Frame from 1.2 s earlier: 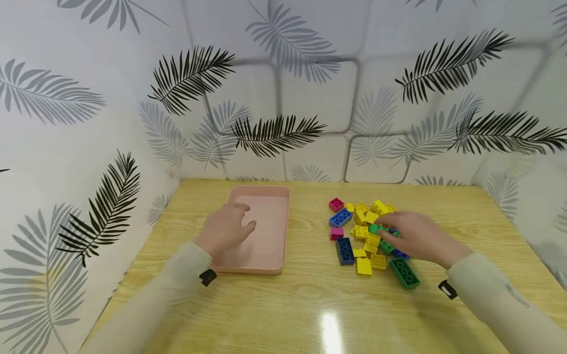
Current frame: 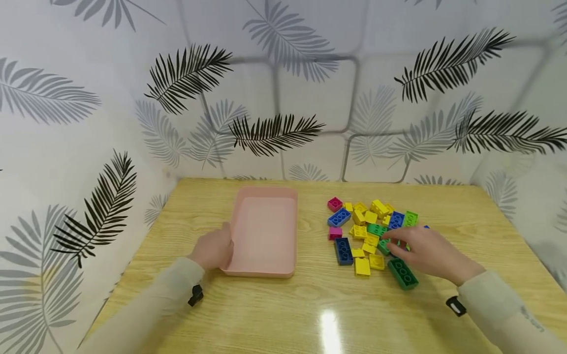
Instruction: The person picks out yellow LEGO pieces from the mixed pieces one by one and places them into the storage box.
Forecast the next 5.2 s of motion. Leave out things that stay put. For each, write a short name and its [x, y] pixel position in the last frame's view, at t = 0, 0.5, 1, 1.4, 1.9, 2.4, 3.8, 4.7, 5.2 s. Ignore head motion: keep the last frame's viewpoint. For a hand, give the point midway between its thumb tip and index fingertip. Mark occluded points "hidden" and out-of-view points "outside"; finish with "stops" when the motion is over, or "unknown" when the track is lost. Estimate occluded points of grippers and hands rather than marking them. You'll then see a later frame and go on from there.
pink plastic storage tray: [262, 230] [279, 231] [290, 230] [295, 230] stops
yellow studded LEGO brick: [360, 232] [360, 232] [360, 232] [360, 232] [360, 232] [357, 232] [301, 204] [297, 218] [297, 218]
left hand: [235, 232] [249, 231] [259, 229] stops
right hand: [378, 239] [374, 242] [369, 238] [363, 233] [351, 230] [350, 230] [298, 203] [296, 211] [317, 210]

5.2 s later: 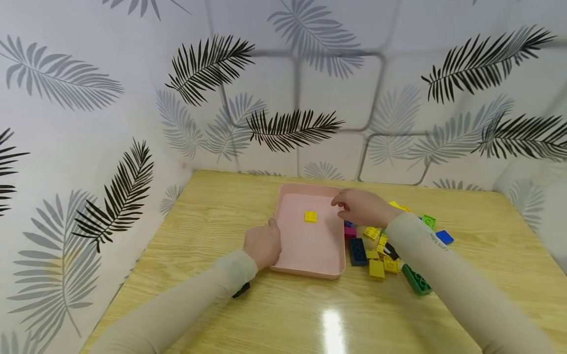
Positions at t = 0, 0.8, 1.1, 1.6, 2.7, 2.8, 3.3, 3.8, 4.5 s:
small yellow LEGO brick: [385, 249] [385, 249] [385, 249] [382, 250] [371, 230] [366, 226] [330, 212] [308, 218] [305, 228]
right hand: [332, 209] [374, 242] [374, 249] [371, 247] [362, 229] [356, 226] [325, 214] [307, 218] [303, 224]

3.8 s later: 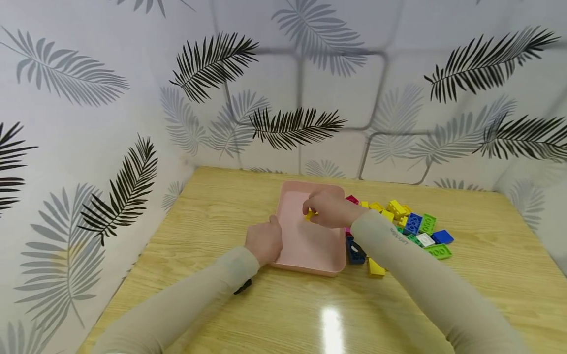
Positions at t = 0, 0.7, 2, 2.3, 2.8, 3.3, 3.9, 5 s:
yellow square LEGO brick: [376, 268] [376, 268] [376, 268] [376, 268] [374, 266] [374, 265] [367, 243] [304, 212]
right hand: [308, 215] [304, 222] [364, 251] [369, 262] [366, 261] [366, 262] [359, 240] [302, 211]

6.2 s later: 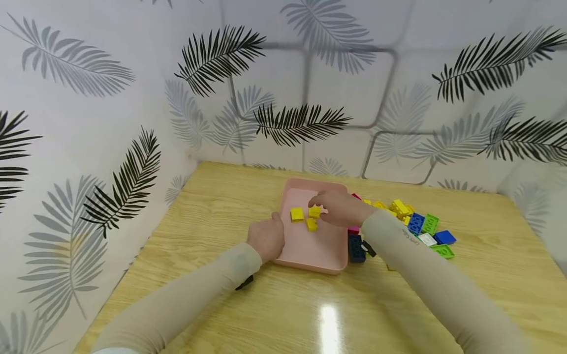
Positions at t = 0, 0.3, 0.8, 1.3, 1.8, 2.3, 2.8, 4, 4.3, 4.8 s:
darker yellow square LEGO brick: [390, 267] [390, 267] [390, 267] [390, 267] [395, 261] [389, 252] [368, 229] [327, 202] [327, 206] [329, 213]
right hand: [313, 209] [336, 212] [368, 231] [379, 253] [380, 256] [375, 248] [354, 229] [321, 205] [323, 208] [329, 210]

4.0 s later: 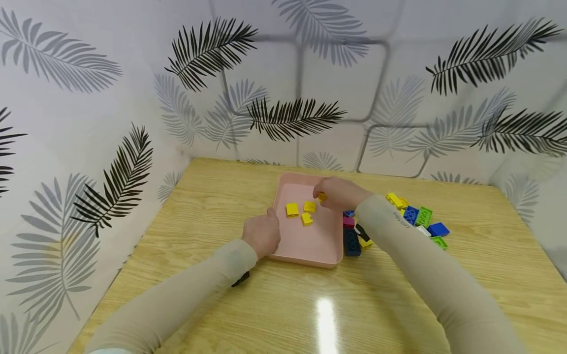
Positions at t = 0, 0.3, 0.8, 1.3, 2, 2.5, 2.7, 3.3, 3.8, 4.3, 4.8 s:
small yellow LEGO brick: [366, 243] [366, 243] [366, 243] [366, 243] [366, 243] [365, 242] [368, 238] [369, 234] [354, 230] [318, 220] [295, 220]
right hand: [316, 200] [318, 203] [324, 205] [350, 214] [359, 237] [356, 241] [359, 238] [358, 234] [345, 228] [314, 221] [292, 218]

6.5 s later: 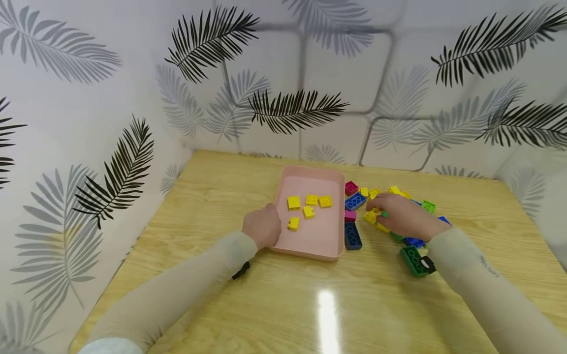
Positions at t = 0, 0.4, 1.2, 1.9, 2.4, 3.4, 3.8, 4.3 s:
yellow studded LEGO brick: [371, 216] [371, 216] [369, 219] [366, 221] [360, 209] [319, 217] [315, 231] [315, 231]
right hand: [365, 213] [366, 217] [361, 219] [357, 222] [349, 210] [315, 216] [310, 220] [320, 219]

